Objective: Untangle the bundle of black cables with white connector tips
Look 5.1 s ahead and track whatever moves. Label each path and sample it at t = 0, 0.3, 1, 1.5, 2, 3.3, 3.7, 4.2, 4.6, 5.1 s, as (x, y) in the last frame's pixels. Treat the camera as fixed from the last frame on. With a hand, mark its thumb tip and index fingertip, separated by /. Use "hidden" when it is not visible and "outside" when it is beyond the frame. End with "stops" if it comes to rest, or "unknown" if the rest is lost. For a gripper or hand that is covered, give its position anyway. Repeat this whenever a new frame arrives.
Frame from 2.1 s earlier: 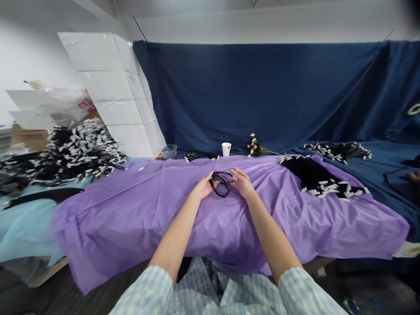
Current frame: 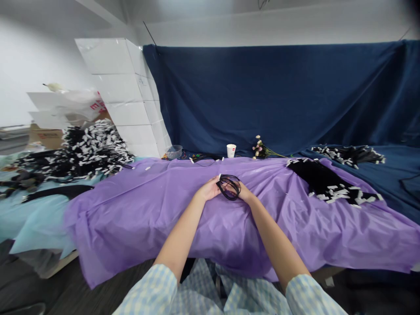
right hand: (225, 185)/(223, 183) (225, 184)/(224, 187) (226, 185)/(225, 188) (228, 182)/(227, 186) (233, 177)/(231, 180) (229, 180)/(228, 183) stops

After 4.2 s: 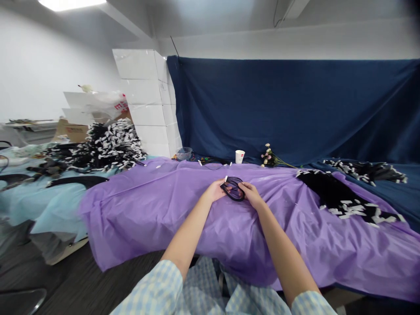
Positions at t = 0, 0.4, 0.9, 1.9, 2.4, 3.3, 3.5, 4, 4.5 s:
small bundle of black cables with white tips: (234, 188) (234, 189) (234, 188) (238, 191) (245, 186) (243, 186) (243, 187) (243, 191) (240, 181)
left hand: (225, 177)/(229, 179) (225, 177)/(228, 179) (225, 177)/(228, 178) (224, 177)/(227, 178) (225, 177)/(227, 177) (222, 175)/(224, 174) (222, 175)/(224, 174) (223, 175)/(225, 175) (216, 172)/(218, 171)
right hand: (238, 183)/(236, 186) (237, 184)/(236, 187) (237, 184)/(236, 187) (244, 180)/(244, 181) (263, 177)/(263, 176) (271, 177)/(265, 175) (271, 176)/(265, 175) (268, 175)/(260, 176) (266, 175)/(257, 175)

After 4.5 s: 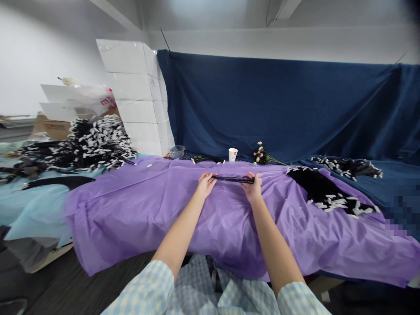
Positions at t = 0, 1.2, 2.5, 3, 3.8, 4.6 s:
small bundle of black cables with white tips: (232, 179) (221, 176) (221, 183) (227, 191) (229, 189) (217, 187)
left hand: (209, 170)/(211, 169) (200, 169)/(205, 168) (219, 175)/(218, 171) (225, 180)/(227, 180) (225, 179)/(226, 182) (207, 169)/(211, 169)
right hand: (257, 173)/(249, 173) (239, 176)/(237, 177) (230, 181)/(229, 183) (228, 183)/(227, 185) (230, 182)/(229, 185) (230, 201)/(220, 188)

